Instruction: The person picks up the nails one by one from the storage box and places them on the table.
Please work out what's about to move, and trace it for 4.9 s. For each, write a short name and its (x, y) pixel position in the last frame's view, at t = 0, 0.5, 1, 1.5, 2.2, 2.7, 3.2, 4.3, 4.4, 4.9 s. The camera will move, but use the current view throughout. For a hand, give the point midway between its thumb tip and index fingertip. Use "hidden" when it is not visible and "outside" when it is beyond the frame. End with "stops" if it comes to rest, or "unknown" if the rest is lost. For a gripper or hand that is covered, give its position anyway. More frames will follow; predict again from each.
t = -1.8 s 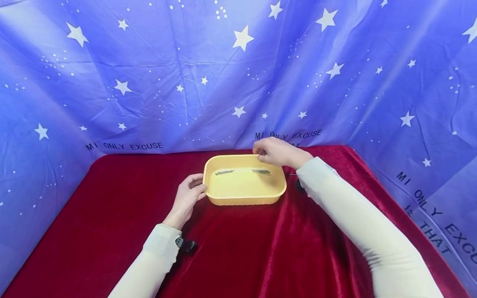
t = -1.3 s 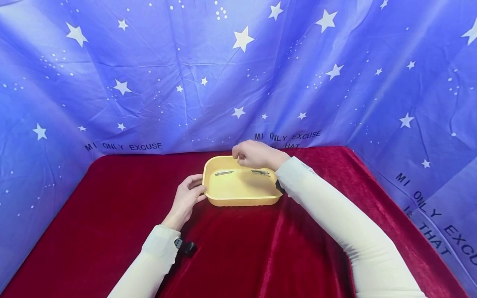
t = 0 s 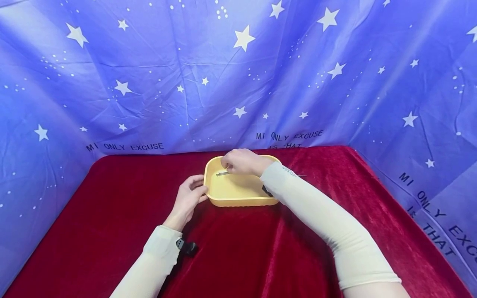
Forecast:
thin metal nail: hidden hidden hidden hidden (226, 176) (226, 176) (225, 174) (227, 172) (227, 171) (234, 166)
right hand: (235, 169) (235, 173) (234, 176) (234, 176) (233, 179) (235, 180) (233, 179) (232, 175) (234, 173) (240, 166)

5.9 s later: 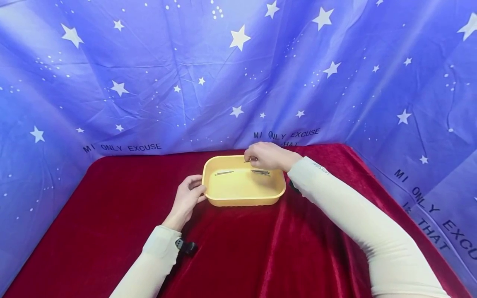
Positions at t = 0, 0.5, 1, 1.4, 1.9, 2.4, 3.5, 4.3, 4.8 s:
thin metal nail: (253, 161) (263, 162) (274, 163) (281, 164) (290, 166) (295, 172) (296, 178) stops
right hand: (256, 162) (267, 165) (277, 165) (286, 166) (293, 167) (299, 173) (302, 179) (299, 179) (295, 172)

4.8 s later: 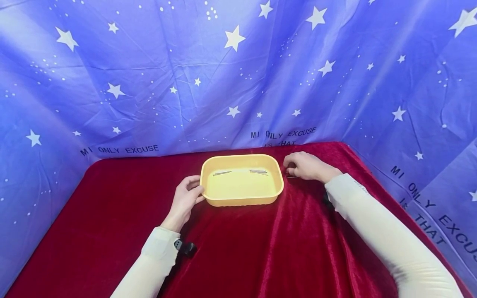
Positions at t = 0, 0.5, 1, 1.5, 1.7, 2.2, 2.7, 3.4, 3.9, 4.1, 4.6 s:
right hand: (293, 171) (288, 164) (279, 160) (267, 158) (263, 159) (251, 160) (243, 161) (238, 164) (234, 169) (233, 171) (229, 177)

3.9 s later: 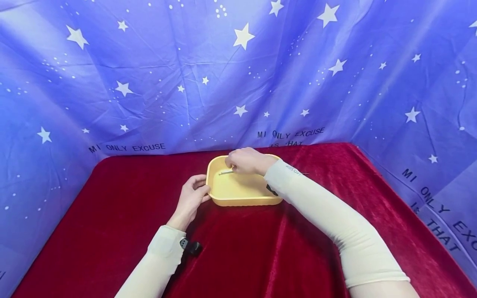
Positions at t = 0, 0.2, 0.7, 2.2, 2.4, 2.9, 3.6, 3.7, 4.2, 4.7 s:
thin metal nail: hidden hidden (226, 173) (229, 173) (228, 174) (228, 174) (229, 173) (230, 172) (235, 167) (242, 163)
right hand: (240, 168) (239, 171) (235, 177) (239, 178) (239, 178) (238, 178) (236, 175) (236, 174) (242, 168) (248, 164)

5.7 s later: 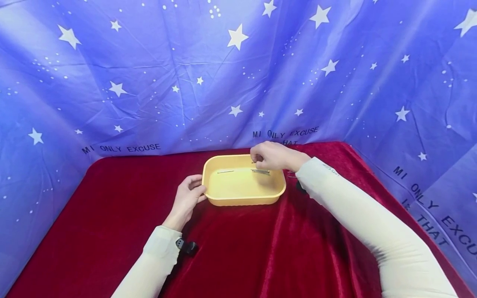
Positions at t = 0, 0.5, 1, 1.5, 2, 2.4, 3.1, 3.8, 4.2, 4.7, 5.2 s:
thin metal nail: (258, 161) (269, 164) (279, 168) (286, 172) (291, 173) (295, 174) (296, 180) stops
right hand: (264, 164) (276, 166) (285, 169) (292, 175) (298, 175) (301, 177) (302, 182) (302, 183) (301, 182) (301, 181) (298, 178)

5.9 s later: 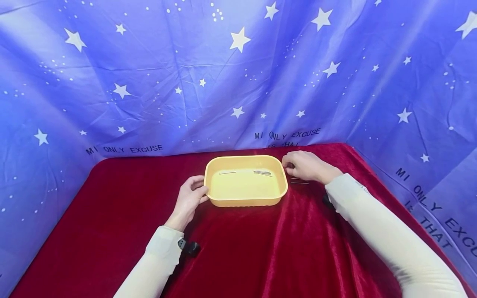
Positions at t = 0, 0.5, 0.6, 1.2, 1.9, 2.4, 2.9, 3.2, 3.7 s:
right hand: (293, 170) (290, 166) (290, 165) (277, 163) (263, 165) (255, 164) (249, 164) (245, 164) (239, 167)

